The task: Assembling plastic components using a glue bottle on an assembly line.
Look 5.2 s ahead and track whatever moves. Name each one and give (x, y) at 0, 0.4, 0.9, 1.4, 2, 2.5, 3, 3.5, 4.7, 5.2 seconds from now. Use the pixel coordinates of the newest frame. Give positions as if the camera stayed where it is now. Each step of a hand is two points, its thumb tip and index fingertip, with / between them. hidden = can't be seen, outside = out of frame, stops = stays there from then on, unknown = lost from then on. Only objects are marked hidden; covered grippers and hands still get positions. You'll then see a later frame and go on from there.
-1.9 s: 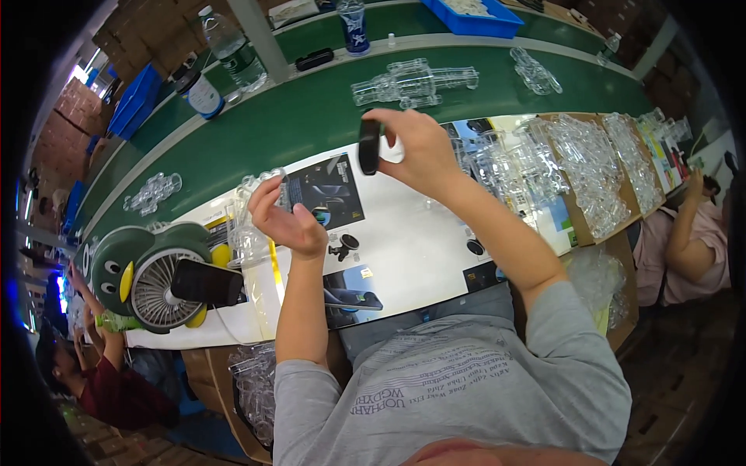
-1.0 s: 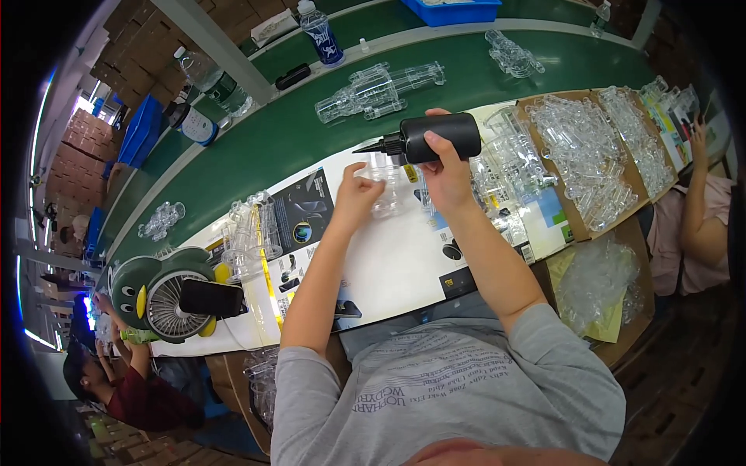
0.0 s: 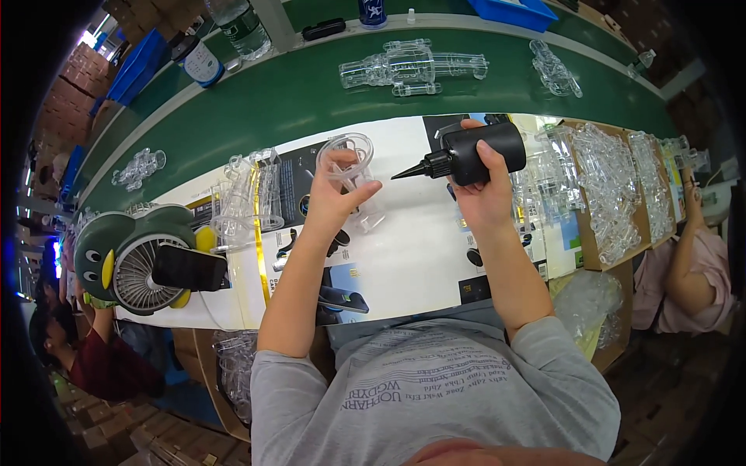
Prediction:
black glue bottle: (476, 155) (478, 152) (475, 155) (465, 167) (461, 167) (464, 165) (467, 162) (471, 159) stops
right hand: (481, 142)/(462, 122) (490, 139)/(467, 127) (481, 146)/(467, 141) (457, 166)/(464, 141) (453, 168)/(458, 140) (457, 163)/(464, 137) (462, 159)/(468, 137) (466, 156)/(472, 136) (463, 161)/(474, 140) (464, 154)/(468, 141)

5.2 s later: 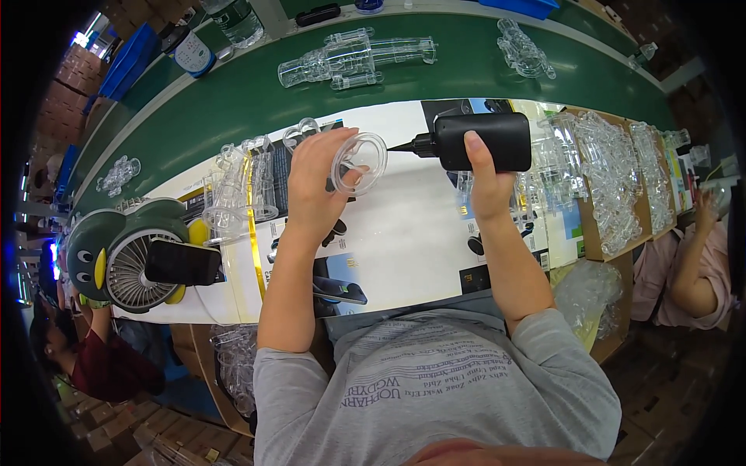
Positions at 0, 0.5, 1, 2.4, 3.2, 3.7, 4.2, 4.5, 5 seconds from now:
clear plastic barrel with round flange: (350, 160) (354, 156) (357, 153) (356, 181) (354, 213) (358, 228) (361, 231) (361, 234) (361, 243)
left hand: (362, 166)/(354, 137) (357, 168)/(345, 137) (345, 167)/(345, 133) (342, 180)/(349, 150) (339, 206)/(358, 184) (343, 220)/(368, 200) (346, 225)/(371, 206) (346, 227)/(370, 209) (344, 228)/(371, 214)

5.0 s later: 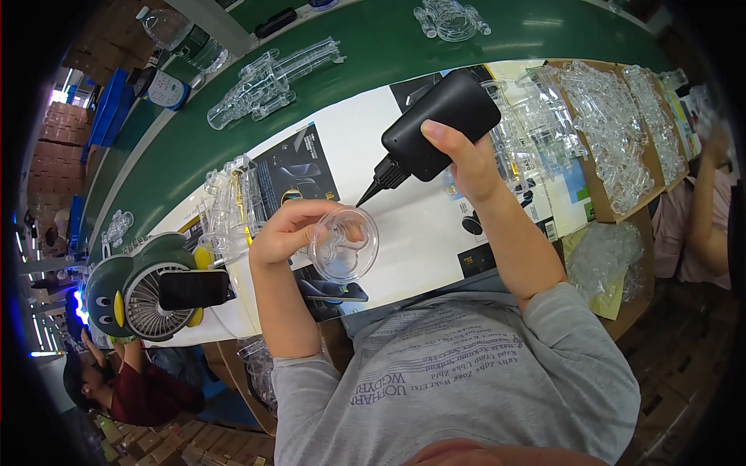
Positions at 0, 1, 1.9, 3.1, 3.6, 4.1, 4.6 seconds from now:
black glue bottle: (436, 129) (432, 139) (428, 144) (432, 123) (432, 128) (429, 132) (427, 135)
clear plastic barrel with round flange: (343, 245) (352, 257) (358, 257) (339, 226) (347, 224) stops
left hand: (322, 234)/(350, 213) (340, 246)/(364, 235) (351, 242)/(372, 240) (329, 204)/(358, 205) (343, 206)/(365, 204) (341, 205)/(365, 204) (344, 212)/(368, 208)
right hand: (425, 132)/(422, 108) (420, 146)/(412, 115) (414, 155)/(410, 130) (424, 122)/(419, 102) (421, 130)/(419, 102) (417, 140)/(412, 108) (415, 143)/(411, 115)

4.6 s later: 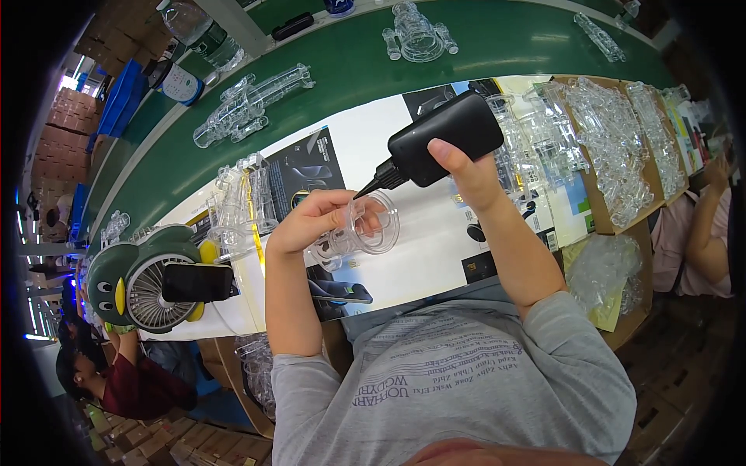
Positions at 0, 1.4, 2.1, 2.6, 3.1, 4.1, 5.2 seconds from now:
black glue bottle: (439, 142) (323, 138) (324, 145) stops
clear plastic barrel with round flange: (358, 228) (265, 172) (306, 144) (414, 27) (400, 27) (365, 246) (362, 171)
large clear plastic body with side tubes: (417, 34) (417, 34) (417, 34) (417, 34) (342, 20) (257, 159) (229, 155)
left hand: (355, 212)/(378, 210) (230, 163)/(248, 131) (289, 159)/(282, 126) (276, 148)/(279, 125) (289, 148)/(295, 126) (235, 169)/(256, 143) (259, 164)/(242, 132)
right hand: (428, 148)/(425, 122) (347, 145)/(307, 135) (309, 178)/(310, 134) (387, 20)/(391, 24) (375, 32)/(381, 34) (375, 219)/(348, 197) (367, 201)/(367, 163)

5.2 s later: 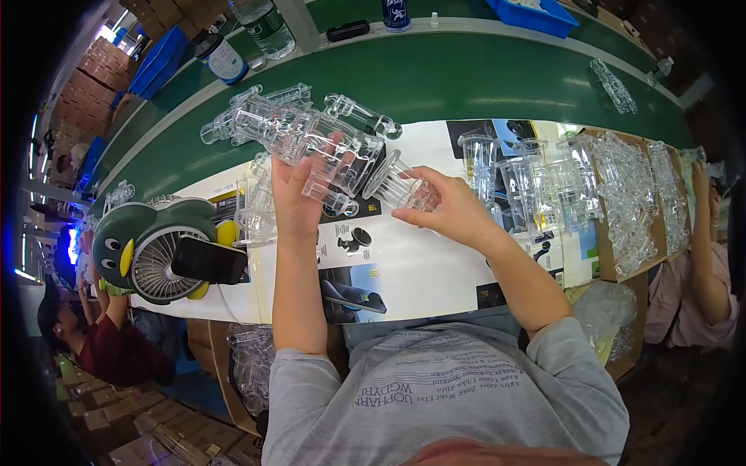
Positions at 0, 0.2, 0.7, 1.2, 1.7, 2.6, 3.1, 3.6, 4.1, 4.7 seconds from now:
clear plastic barrel with round flange: (401, 186) (403, 189) (405, 190) (409, 190) (412, 192) (404, 216) (390, 227) (393, 231) (384, 243) (466, 93)
large clear plastic body with side tubes: (312, 142) (316, 141) (322, 142) (330, 142) (330, 145) (313, 187) (306, 195) (310, 196) (305, 212) (385, 64)
left hand: (309, 159)/(293, 123) (318, 162)/(293, 123) (322, 165)/(295, 122) (324, 165)/(302, 124) (320, 168)/(308, 128) (249, 169)/(276, 122) (245, 180)/(262, 146) (241, 174)/(261, 141) (232, 188)/(251, 152) (277, 161)/(277, 146)
right hand: (401, 216)/(406, 180) (401, 217)/(406, 178) (397, 222)/(408, 182) (398, 221)/(408, 182) (399, 223)/(407, 182) (394, 247)/(395, 207) (383, 257)/(383, 222) (397, 255)/(387, 211) (388, 271)/(379, 236) (460, 119)/(472, 75)

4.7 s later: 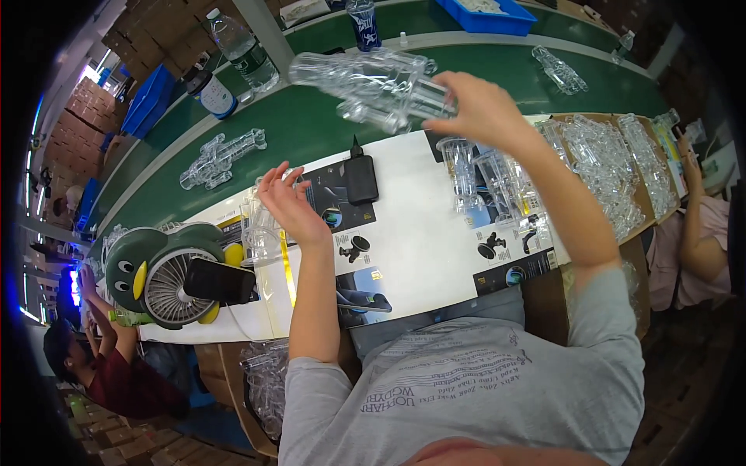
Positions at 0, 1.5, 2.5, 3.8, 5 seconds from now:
black glue bottle: (360, 177) (360, 177) (421, 159) (453, 172) (453, 171)
clear plastic barrel with round flange: (431, 99) (452, 85) stops
large clear plastic body with side tubes: (364, 85) (403, 83) stops
clear plastic barrel with round flange: hidden (259, 217) (262, 216) (354, 192) (359, 197)
left hand: (277, 181)/(275, 168) (335, 183)/(330, 169) (280, 230)/(246, 217) (372, 187)/(356, 167) (375, 189)/(362, 172)
right hand: (435, 125)/(440, 85) (364, 174)/(353, 176) (421, 180)/(430, 137) (458, 166)/(453, 146) (457, 162)/(452, 144)

